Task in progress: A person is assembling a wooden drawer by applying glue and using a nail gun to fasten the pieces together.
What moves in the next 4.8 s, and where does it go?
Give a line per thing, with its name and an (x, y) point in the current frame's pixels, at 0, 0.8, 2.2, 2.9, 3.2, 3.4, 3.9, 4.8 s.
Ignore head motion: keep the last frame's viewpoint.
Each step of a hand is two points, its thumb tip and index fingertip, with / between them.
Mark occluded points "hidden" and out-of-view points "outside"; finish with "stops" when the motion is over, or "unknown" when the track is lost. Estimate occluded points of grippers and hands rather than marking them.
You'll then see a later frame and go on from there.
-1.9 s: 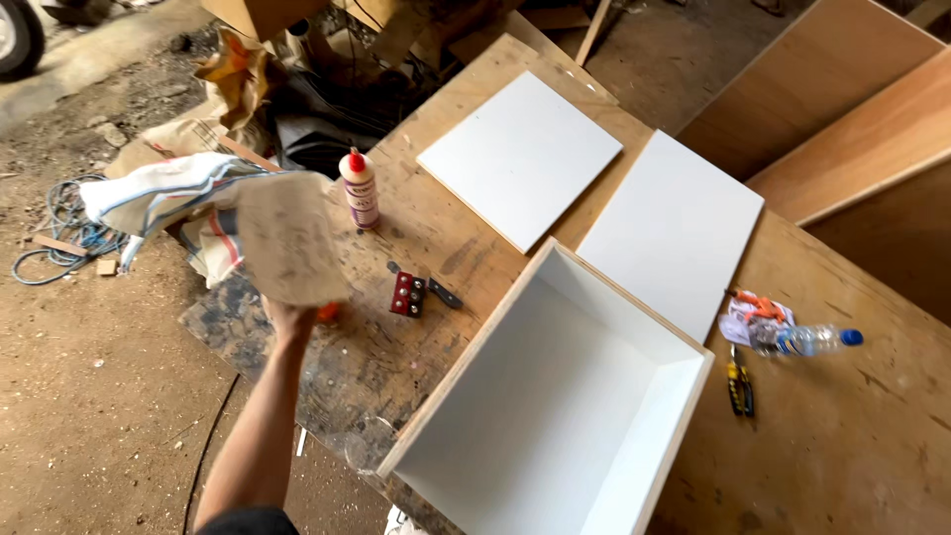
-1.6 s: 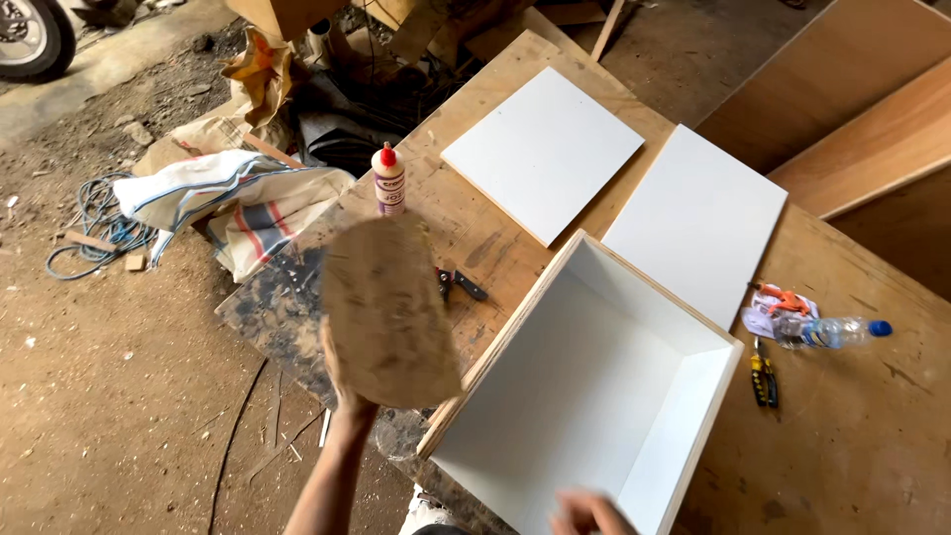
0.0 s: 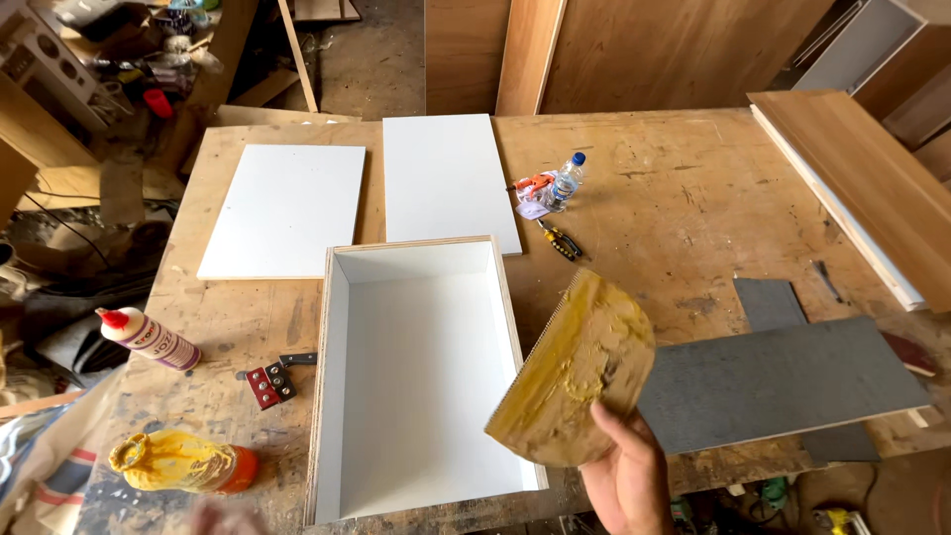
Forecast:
glue-stained brown notched spreader: (574, 369) (767, 498) (737, 520) (706, 499) (709, 511) (713, 518) (699, 524) (711, 525)
right hand: (600, 406)/(595, 378) outside/(750, 509) (744, 534)/(751, 520) outside/(730, 513) outside outside outside outside

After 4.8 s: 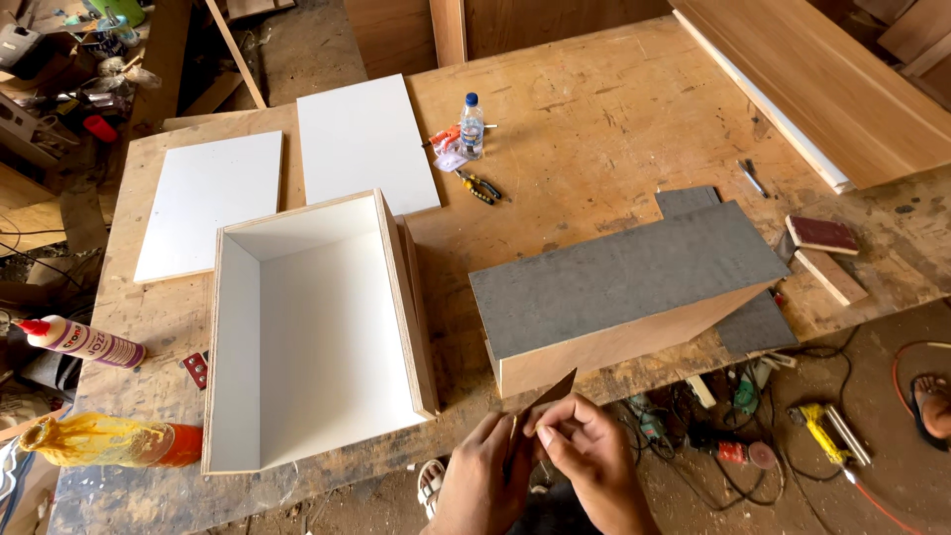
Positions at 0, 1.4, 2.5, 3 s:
glue-stained brown notched spreader: (538, 410) (529, 446) (543, 449) (545, 439)
left hand: (529, 435)/(532, 434) (530, 447)/(527, 455) (536, 452)/(548, 447) (542, 439)/(542, 446)
right hand: (542, 435)/(539, 438) (534, 429)/(530, 402) (543, 407)/(548, 409) (535, 412)/(543, 405)

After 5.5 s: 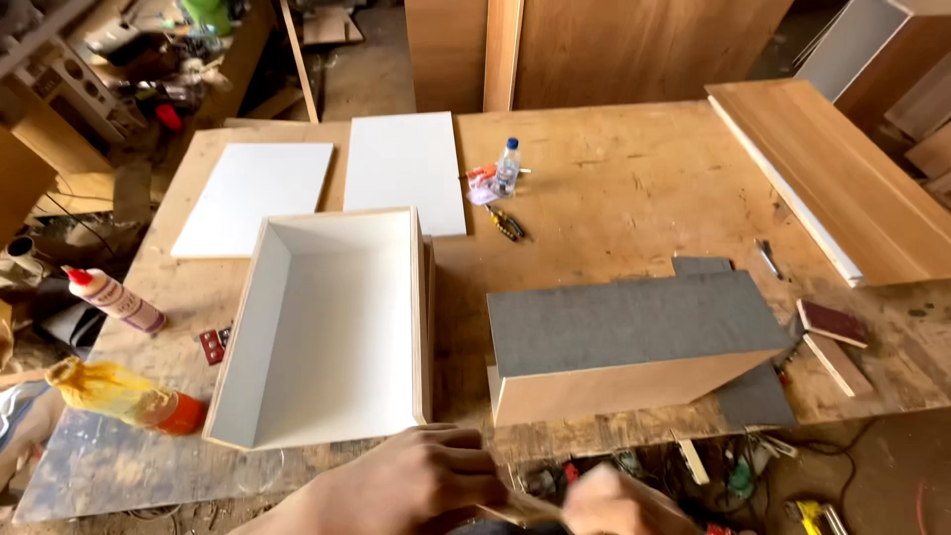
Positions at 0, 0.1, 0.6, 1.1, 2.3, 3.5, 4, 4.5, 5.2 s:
glue-stained brown notched spreader: (520, 505) (535, 500) (531, 453) (501, 487) (315, 499) outside outside outside (388, 528)
left hand: (500, 514)/(496, 509) (520, 519)/(513, 515) (517, 528)/(522, 519) outside (292, 533)/(307, 522) unknown
right hand: outside outside outside outside outside (471, 528)/(452, 527) (429, 525)/(426, 525) (429, 501)/(431, 504) (400, 497)/(389, 465)

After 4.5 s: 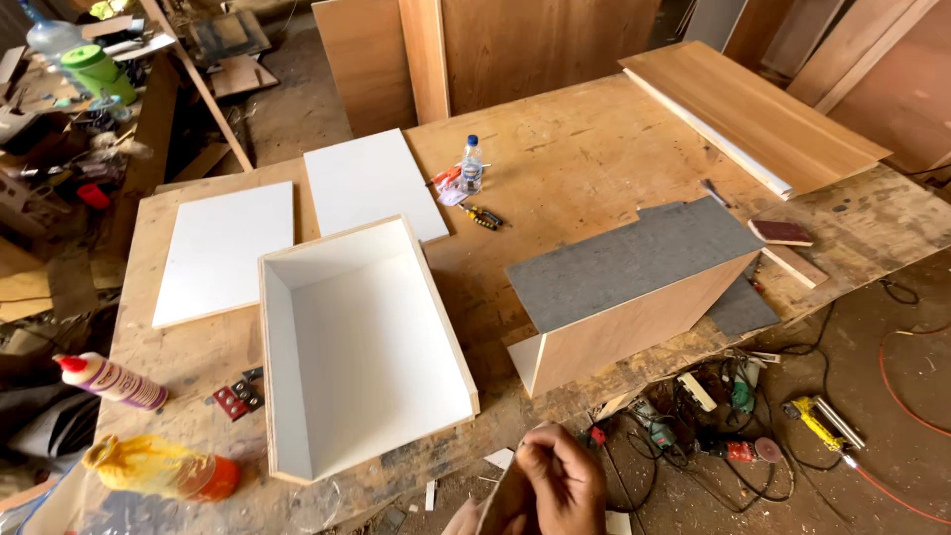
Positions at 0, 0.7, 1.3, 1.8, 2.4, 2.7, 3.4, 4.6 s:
glue-stained brown notched spreader: (508, 501) (490, 489) (500, 493) (500, 496) (507, 503) (508, 503) (509, 503) (493, 508)
left hand: (536, 514)/(540, 498) (496, 495)/(484, 514) (496, 494)/(487, 512) (501, 498)/(498, 489) (506, 500)/(504, 497) (507, 504)/(495, 519) (509, 504)/(498, 518) (499, 507)/(485, 524)
right hand: (523, 449)/(523, 455) (504, 446)/(484, 424) (513, 436)/(496, 416) (519, 437)/(495, 422) (515, 458)/(505, 431) (518, 443)/(507, 433) (519, 436)/(502, 426) (520, 441)/(503, 425)

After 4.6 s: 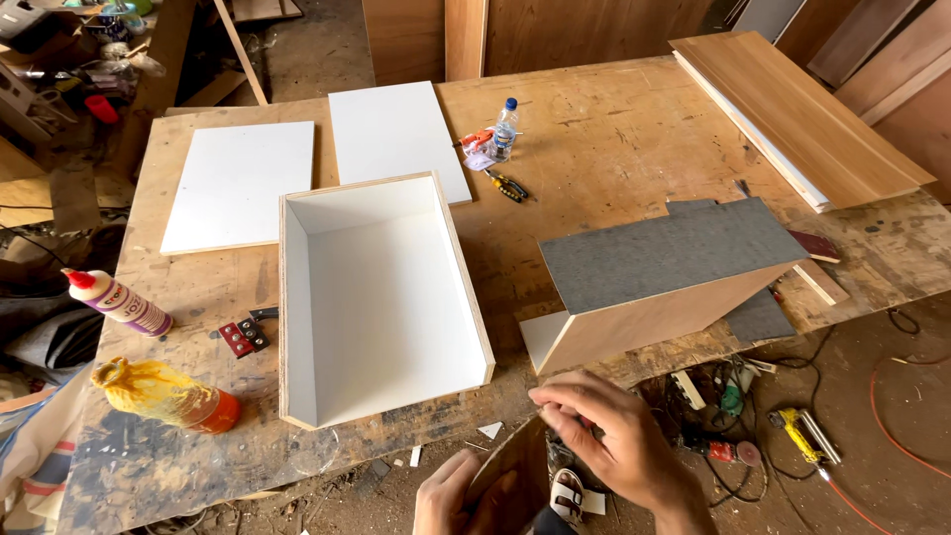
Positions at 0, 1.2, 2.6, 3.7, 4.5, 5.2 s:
glue-stained brown notched spreader: (510, 476) (476, 439) (483, 440) (483, 442) (483, 449) (478, 427)
left hand: (512, 475)/(494, 490) (462, 431)/(466, 437) (478, 450)/(480, 441) (496, 447)/(493, 430) (495, 454)/(487, 442) (477, 441)/(477, 421)
right hand: (550, 415)/(533, 397) (496, 434)/(504, 428) (482, 426)/(465, 430) (482, 429)/(477, 433) (492, 452)/(488, 448) (502, 412)/(485, 400)

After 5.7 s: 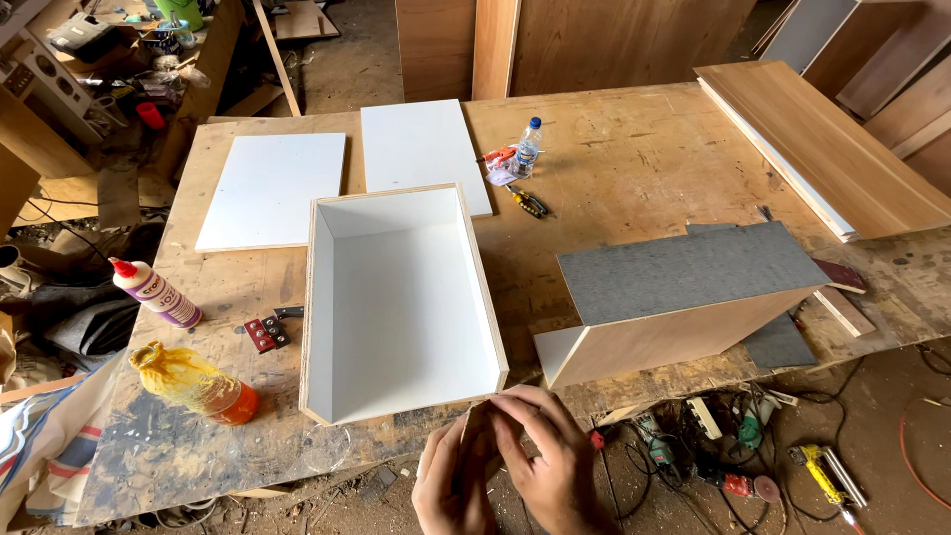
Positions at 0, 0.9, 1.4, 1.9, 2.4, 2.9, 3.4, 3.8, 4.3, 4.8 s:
glue-stained brown notched spreader: (475, 443) (489, 403) (496, 409) (476, 414) (489, 409) (478, 429) (491, 430) stops
left hand: (484, 440)/(479, 414) (463, 436)/(472, 404) (455, 429)/(470, 411) (424, 423)/(443, 411) (449, 428)/(466, 411) (449, 427)/(470, 438) (452, 423)/(467, 429) (453, 422)/(471, 434) (462, 422)/(479, 431) (467, 426)/(478, 416)
right hand: (497, 415)/(493, 395) (494, 415)/(490, 411) (493, 416)/(498, 421) (495, 419)/(499, 424) (468, 416)/(468, 403) (468, 418)/(474, 423) (483, 423)/(478, 429) (489, 432)/(488, 436) (498, 428)/(503, 437) (495, 421)/(499, 413)

